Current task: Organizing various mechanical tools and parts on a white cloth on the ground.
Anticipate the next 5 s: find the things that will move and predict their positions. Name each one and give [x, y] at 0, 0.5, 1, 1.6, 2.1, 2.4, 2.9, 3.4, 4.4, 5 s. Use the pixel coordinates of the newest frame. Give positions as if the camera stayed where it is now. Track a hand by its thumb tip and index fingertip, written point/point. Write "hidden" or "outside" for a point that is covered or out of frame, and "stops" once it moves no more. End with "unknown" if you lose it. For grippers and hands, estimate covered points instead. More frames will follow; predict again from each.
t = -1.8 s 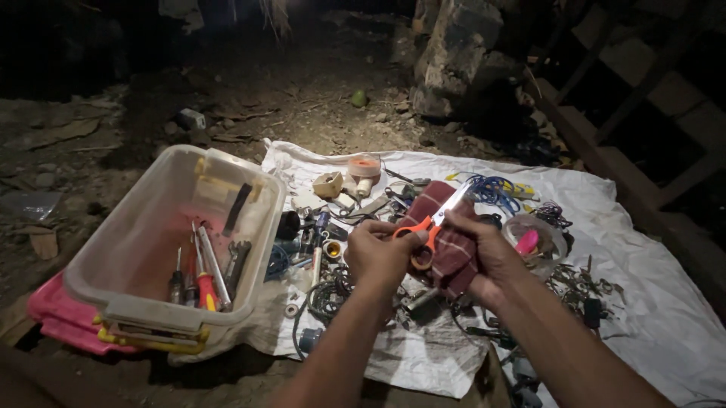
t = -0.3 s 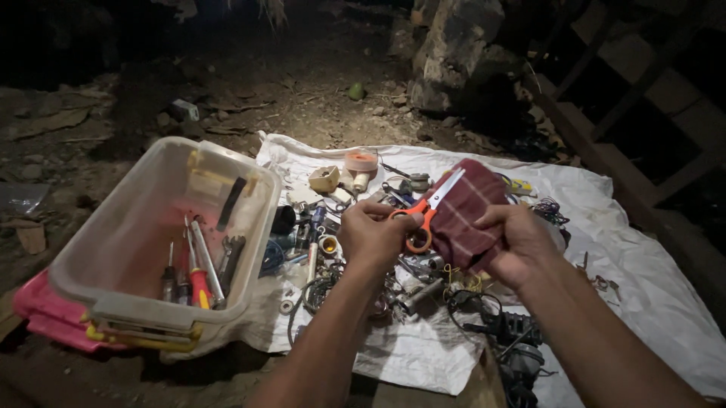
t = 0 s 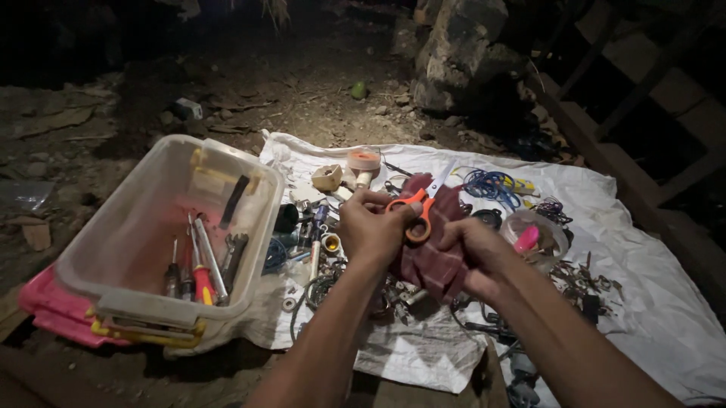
orange-handled scissors: [425, 202] [437, 213] [415, 206] [430, 226] [431, 216] [431, 212] [438, 203] [432, 217] [435, 211] [436, 208]
maroon checked rag: [434, 244] [464, 216] [428, 257] [465, 221] [440, 237] [439, 239] [439, 265] [457, 224] [452, 224] [448, 224]
left hand: [417, 209]/[389, 207] [425, 222]/[406, 214] [411, 207]/[401, 203] [431, 240]/[422, 225] [434, 226]/[420, 214] [435, 227]/[420, 217] [443, 209]/[434, 219] [419, 214]/[422, 223] [421, 216]/[411, 229] [424, 217]/[412, 232]
right hand: [439, 241]/[417, 219] [477, 219]/[463, 200] [423, 255]/[415, 233] [482, 227]/[465, 211] [446, 242]/[437, 225] [449, 242]/[436, 227] [445, 249]/[431, 231] [480, 227]/[448, 211] [472, 226]/[450, 209] [468, 230]/[450, 211]

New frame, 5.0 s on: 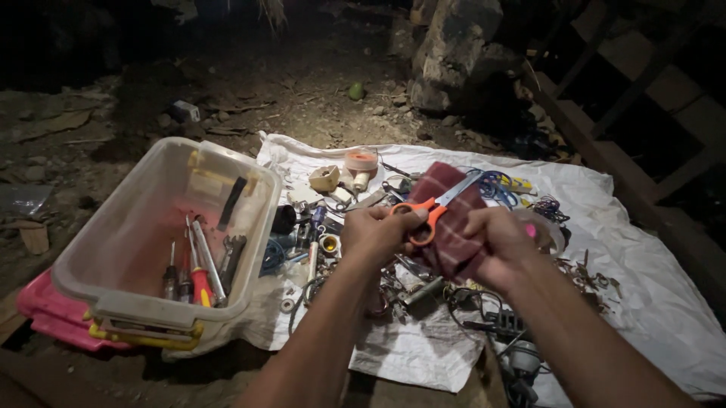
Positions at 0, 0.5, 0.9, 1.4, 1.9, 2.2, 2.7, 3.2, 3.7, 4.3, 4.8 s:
orange-handled scissors: [434, 206] [433, 210] [431, 222] [427, 217] [432, 233] [434, 221] [426, 228] [389, 211] [422, 197] [594, 176] [532, 229]
maroon checked rag: [446, 222] [445, 228] [470, 213] [433, 247] [476, 220] [443, 237] [448, 233] [432, 284] [399, 311] stops
left hand: [423, 215]/[411, 230] [418, 219]/[405, 236] [417, 233]/[404, 248] [412, 226]/[397, 244] [419, 242]/[401, 254] [421, 233]/[408, 249] [411, 238]/[395, 253] [381, 210]/[369, 215] [413, 205]/[409, 189] [383, 245]/[376, 240] [383, 257]/[379, 255]
right hand: [467, 228]/[449, 209] [468, 231]/[437, 212] [493, 220]/[466, 197] [450, 248]/[424, 232] [503, 226]/[469, 200] [465, 240]/[437, 222] [468, 239]/[440, 220] [440, 271]/[419, 255] [427, 219]/[422, 186] [603, 171]/[604, 167] [549, 224]/[556, 221]

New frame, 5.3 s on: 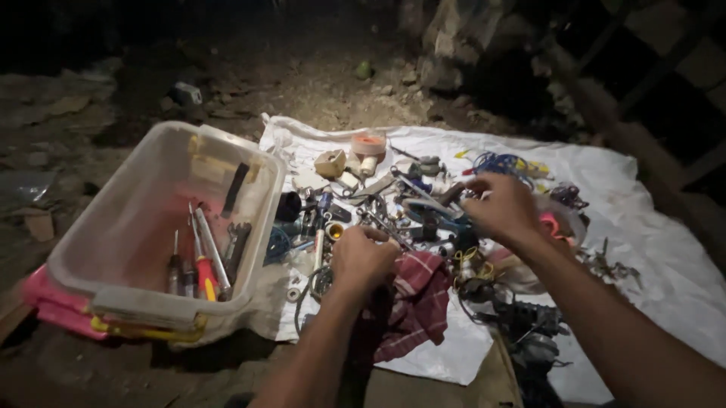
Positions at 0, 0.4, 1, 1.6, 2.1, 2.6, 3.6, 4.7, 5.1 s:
maroon checked rag: [411, 304] [411, 304] [411, 304] [411, 304] [411, 304] [411, 304] [453, 235] [445, 258] [470, 246]
blue and grey handled pliers: [436, 210] [436, 210] [422, 200] [429, 223] [429, 254] [371, 243] [419, 225] [412, 201] [434, 214]
left hand: [392, 248]/[383, 239] [393, 240]/[386, 237] [388, 221]/[393, 234] [363, 210]/[428, 210] [383, 193]/[375, 219] [369, 237]/[367, 239] [432, 233]/[421, 228] [430, 214]/[403, 203] [442, 236]/[419, 213]
right hand: [466, 202]/[463, 188] [444, 221]/[443, 202] [449, 216]/[442, 199] [442, 226]/[431, 207] [431, 234]/[426, 221] [415, 268]/[428, 222] [481, 183]/[464, 200] [457, 232]/[428, 222] [494, 224]/[462, 218]

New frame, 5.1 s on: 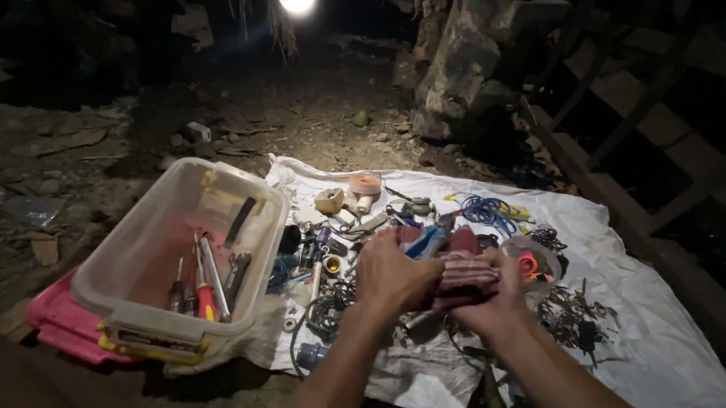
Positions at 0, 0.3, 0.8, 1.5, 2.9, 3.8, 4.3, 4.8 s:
maroon checked rag: [459, 272] [441, 258] [416, 266] [436, 270] [423, 248] [435, 254] [444, 249] [466, 265]
blue and grey handled pliers: [429, 238] [386, 254] [386, 262] [382, 256] [377, 256] [368, 207] [380, 203] [428, 217]
left hand: [434, 261]/[414, 240] [397, 227]/[397, 246] [396, 204]/[416, 215] [405, 224]/[418, 232] [394, 221]/[405, 222] [394, 218]/[380, 242] [395, 223]/[374, 229] [410, 213]/[407, 214]
right hand: [480, 253]/[452, 247] [464, 233]/[434, 228] [429, 171]/[417, 197] [441, 230]/[438, 222] [431, 229]/[410, 221] [443, 208]/[420, 217] [454, 212]/[430, 217] [473, 232]/[453, 235]

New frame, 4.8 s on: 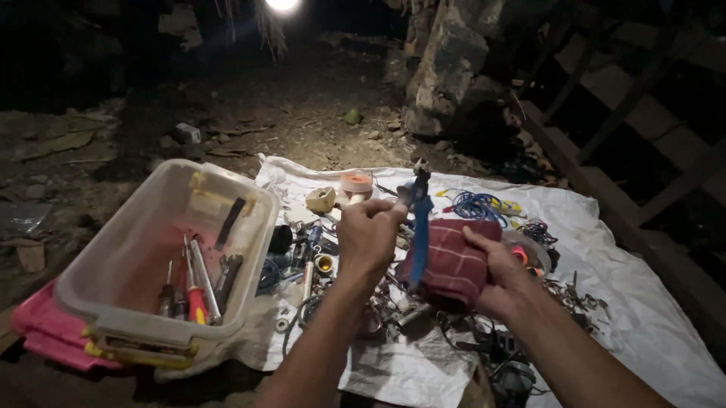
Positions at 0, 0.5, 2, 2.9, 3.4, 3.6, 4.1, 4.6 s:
maroon checked rag: [454, 261] [445, 253] [473, 225] [476, 224] [465, 227] [453, 234] [471, 225] [429, 256]
blue and grey handled pliers: [416, 213] [434, 220] [459, 227] [452, 228] [441, 228] [442, 223] [451, 226] [416, 210]
left hand: [397, 210]/[395, 211] [456, 243]/[424, 221] [461, 260]/[433, 232] [439, 238]/[433, 244] [404, 212]/[407, 231] [419, 209]/[414, 231] [456, 252]/[416, 233] [426, 227]/[390, 221]
right hand: [462, 227]/[442, 230] [455, 218]/[426, 218] [509, 201]/[475, 195] [511, 199]/[477, 194] [496, 198]/[463, 194] [480, 200]/[440, 203] [507, 196]/[472, 193] [441, 210]/[405, 215]

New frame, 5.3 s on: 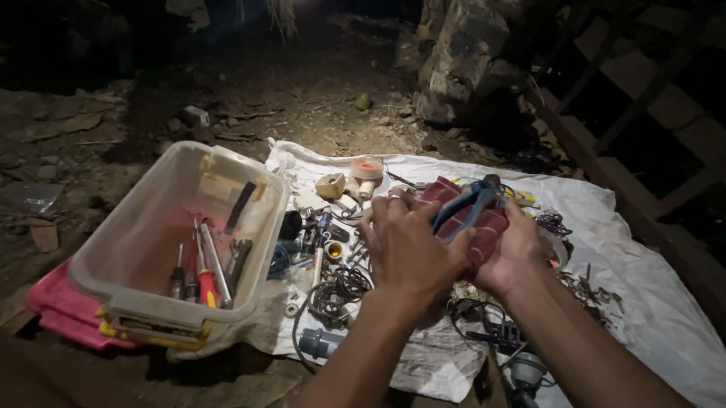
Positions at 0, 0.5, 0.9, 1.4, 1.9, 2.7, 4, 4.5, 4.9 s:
maroon checked rag: [473, 227] [456, 240] [480, 229] [478, 219] [457, 243] [488, 214] [486, 215] [473, 220] [481, 229]
blue and grey handled pliers: [465, 207] [447, 204] [475, 212] [473, 203] [449, 191] [483, 209] [477, 197] [458, 195] [451, 202]
left hand: [470, 235]/[435, 205] [454, 227]/[418, 203] [470, 241]/[440, 226] [470, 237]/[439, 221] [457, 217]/[427, 206] [478, 244]/[452, 221] [461, 218]/[455, 221] [446, 223]/[441, 232] [424, 203]/[443, 225]
right hand: [510, 199]/[464, 194] [470, 197]/[442, 201] [512, 212]/[482, 205] [523, 190]/[480, 187] [480, 194]/[439, 198] [539, 187]/[493, 184] [532, 186]/[486, 182] [509, 189]/[465, 186] [511, 190]/[468, 197]

